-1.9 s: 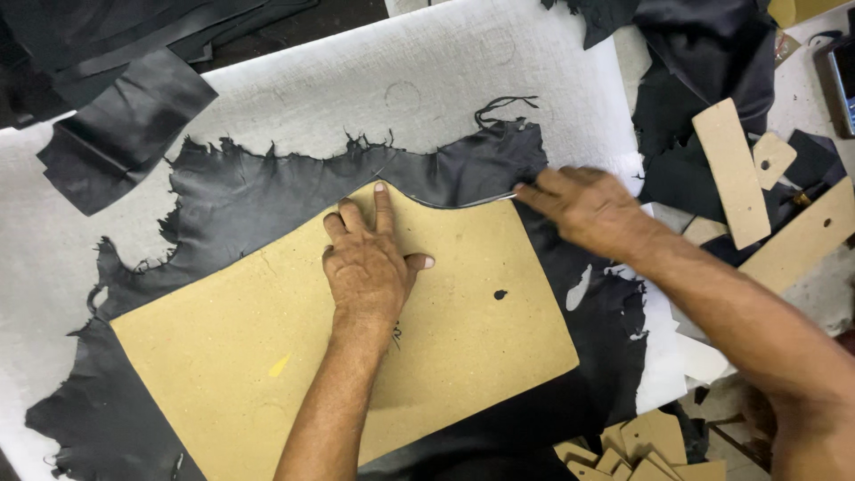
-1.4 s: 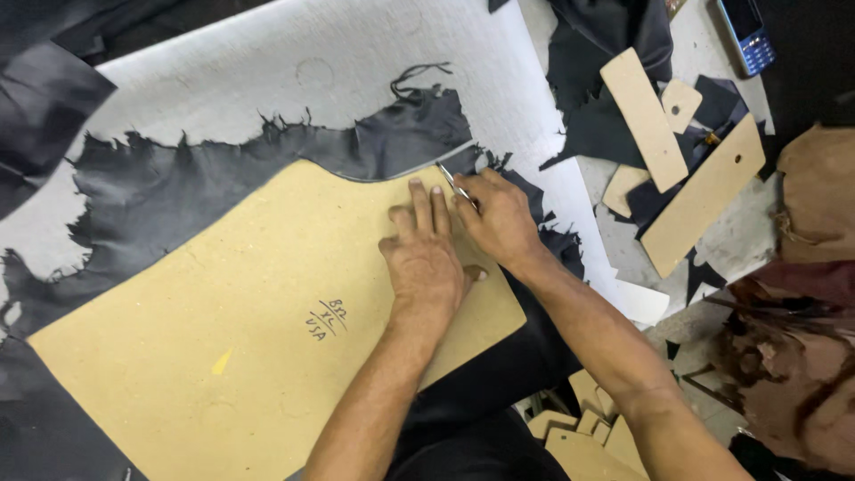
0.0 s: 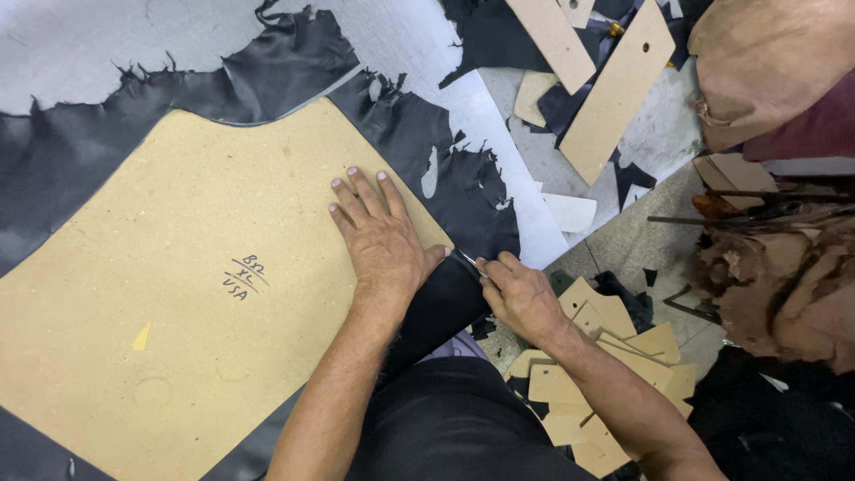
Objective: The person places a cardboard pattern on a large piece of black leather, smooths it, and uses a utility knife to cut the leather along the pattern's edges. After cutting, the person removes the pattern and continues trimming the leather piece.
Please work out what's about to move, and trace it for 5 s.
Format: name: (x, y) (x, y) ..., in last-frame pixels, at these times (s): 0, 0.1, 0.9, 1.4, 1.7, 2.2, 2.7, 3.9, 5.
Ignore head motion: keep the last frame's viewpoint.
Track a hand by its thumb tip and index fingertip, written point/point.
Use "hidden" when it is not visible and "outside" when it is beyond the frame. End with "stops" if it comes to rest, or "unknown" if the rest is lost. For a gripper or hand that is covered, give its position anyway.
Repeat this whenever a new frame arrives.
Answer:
large tan cardboard pattern: (207, 287) (207, 287) (207, 287) (207, 287) (207, 287) (207, 287) (207, 287) (207, 287) outside
silver utility knife: (473, 263) (476, 263) (93, 379) (11, 345) outside (163, 424) (276, 471) (492, 227) (483, 205)
left hand: (449, 254)/(379, 176) (449, 251)/(380, 173) (160, 292)/(128, 249) (80, 306)/(50, 302) (75, 304)/(49, 305) (152, 329)/(122, 259) (194, 304)/(173, 251) (167, 426)/(122, 332) outside
right hand: (485, 281)/(482, 262) (487, 278)/(483, 259) (99, 399)/(101, 370) outside outside (75, 447)/(86, 401) (275, 480)/(272, 467) (511, 231)/(484, 222) (460, 218)/(493, 193)

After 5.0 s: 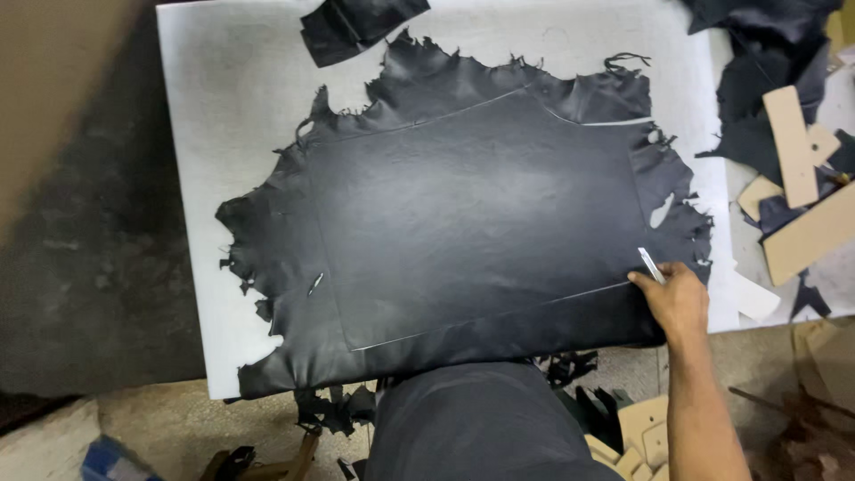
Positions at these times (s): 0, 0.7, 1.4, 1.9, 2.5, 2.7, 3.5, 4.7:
large tan cardboard pattern: (53, 100) (123, 203) stops
silver utility knife: (652, 266) (729, 244) (704, 287) (397, 183) (391, 176) (400, 177) (541, 118) (546, 113)
black leather panel: (474, 220) (484, 231) (502, 256) (497, 250) (497, 250) (497, 250) (479, 260) (487, 284)
left hand: (60, 324)/(33, 322) (386, 358)/(375, 299) (364, 300)/(383, 282) (369, 200)/(335, 133) (358, 198)/(331, 135) (350, 199)/(327, 144) (495, 166)/(484, 159) (474, 217)/(472, 216)
right hand: (628, 267)/(662, 261) (674, 230)/(698, 249) (681, 283)/(702, 287) (414, 189)/(398, 168) (413, 185)/(389, 168) (422, 189)/(404, 171) (539, 106)/(546, 95) (546, 94)/(556, 94)

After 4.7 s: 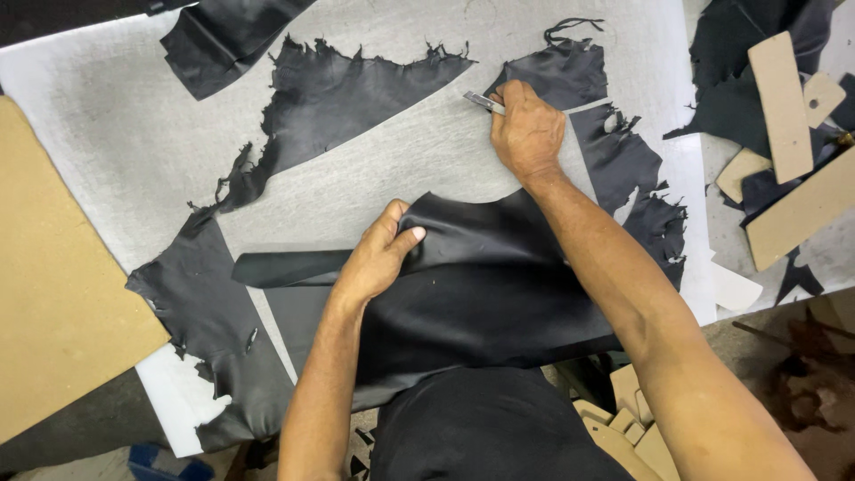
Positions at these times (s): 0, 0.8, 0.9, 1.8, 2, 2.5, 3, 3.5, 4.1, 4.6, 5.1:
silver utility knife: (486, 103) (481, 105) (482, 105) (490, 89) (525, 91) (524, 219) (559, 242) (570, 240) (558, 226) (546, 203) (528, 188)
black leather panel: (448, 294) (445, 291) (446, 290) (423, 279) (425, 279) (394, 292) (412, 293) (412, 290) (409, 291) (418, 282) (416, 285)
left hand: (422, 230)/(422, 225) (449, 260)/(431, 200) (445, 260)/(433, 219) (261, 261)/(233, 253) (282, 281)/(254, 289) (223, 341)/(203, 347) (392, 272)/(326, 248) (498, 321)/(491, 246) (417, 231)/(361, 185) (304, 246)/(277, 211) (270, 269)/(254, 262)
right hand: (483, 80)/(495, 78) (483, 86)/(495, 88) (481, 83)/(494, 85) (493, 80)/(506, 55) (512, 103)/(522, 85) (518, 226)/(534, 222) (540, 222)/(556, 227) (547, 211)/(563, 222) (542, 203)/(558, 206) (525, 203)/(547, 174) (519, 205)/(531, 200)

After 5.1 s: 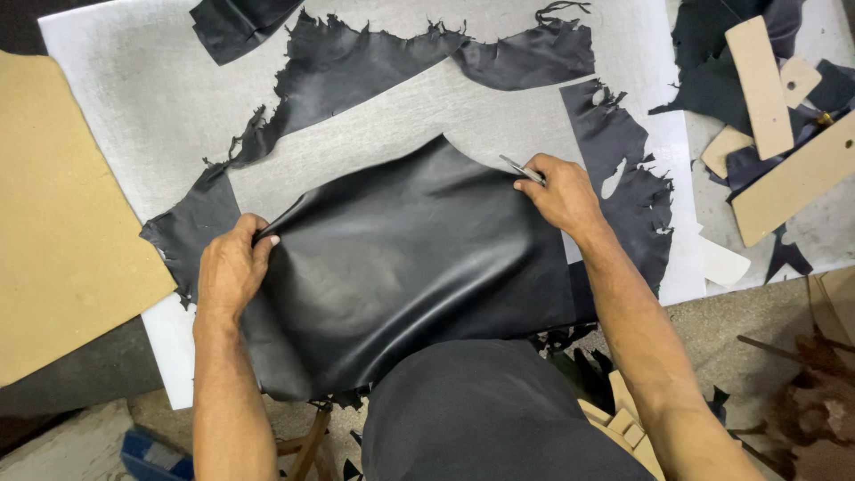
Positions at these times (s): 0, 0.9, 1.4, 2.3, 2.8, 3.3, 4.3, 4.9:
silver utility knife: (524, 170) (549, 204) (544, 211) (548, 201) (550, 201) (551, 206) (555, 206) (557, 210)
black leather panel: (414, 261) (382, 191) (380, 184) (380, 184) (380, 184) (382, 176) (374, 157) (371, 157)
left hand: (274, 236)/(260, 229) (299, 324)/(307, 300) (420, 268)/(410, 235) (447, 273)/(451, 240) (432, 298)/(435, 265) (424, 252)/(426, 241) (395, 196)/(381, 185) (426, 220)/(411, 195)
right hand: (515, 185)/(527, 182) (560, 200)/(550, 193) (559, 204)/(549, 188) (561, 188)/(555, 179) (562, 190)/(558, 177) (554, 193)/(558, 177) (548, 179)/(585, 154) (551, 188)/(575, 172)

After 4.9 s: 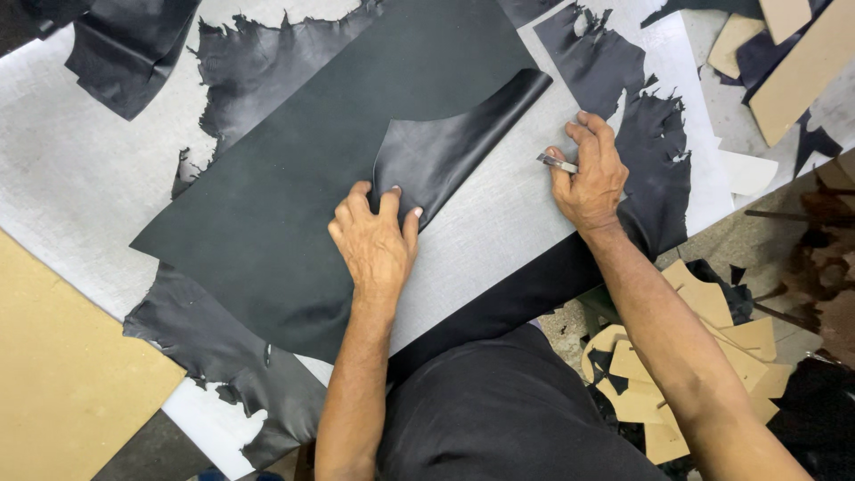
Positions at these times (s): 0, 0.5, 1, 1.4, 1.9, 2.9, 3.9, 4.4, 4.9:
silver utility knife: (557, 163) (559, 164) (555, 162) (550, 161) (551, 185) (533, 196) (515, 199) (488, 199) (662, 71)
black leather panel: (341, 167) (340, 167) (351, 167) (362, 181) stops
left hand: (419, 211)/(396, 189) (407, 201)/(394, 184) (422, 230)/(422, 222) (456, 283)/(458, 257) (460, 284)/(453, 239) (462, 272)/(452, 237) (446, 276)/(435, 245) (427, 272)/(409, 244) (405, 259)/(376, 241)
right hand: (545, 140)/(568, 116) (545, 135)/(564, 115) (542, 136)/(561, 116) (551, 146)/(561, 121) (550, 146)/(555, 113) (511, 169)/(520, 157) (509, 172)/(514, 159) (492, 182)/(498, 166) (664, 77)/(659, 58)

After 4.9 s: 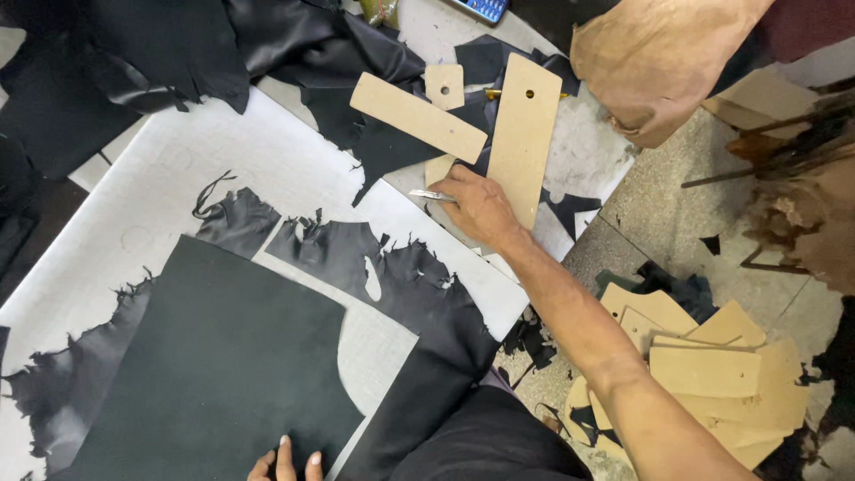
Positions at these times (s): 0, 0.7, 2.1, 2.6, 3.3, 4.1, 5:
silver utility knife: (433, 195) (460, 217) (395, 327) (402, 298) (413, 321) (413, 312) (433, 290)
tiny black leather sliver: hidden hidden (393, 338) (402, 332) (402, 332) (401, 330) (409, 319)
left hand: (309, 435)/(278, 430) (380, 368)/(376, 351) (394, 339)/(380, 342) (392, 338)/(382, 343) (392, 335)/(384, 343) (393, 334)/(382, 340) (405, 326)/(388, 327)
right hand: (436, 199)/(424, 187) (432, 231)/(435, 232) (401, 330)/(402, 320) (421, 301)/(402, 285) (435, 315)/(409, 316) (441, 309)/(422, 298) (423, 299)/(420, 285)

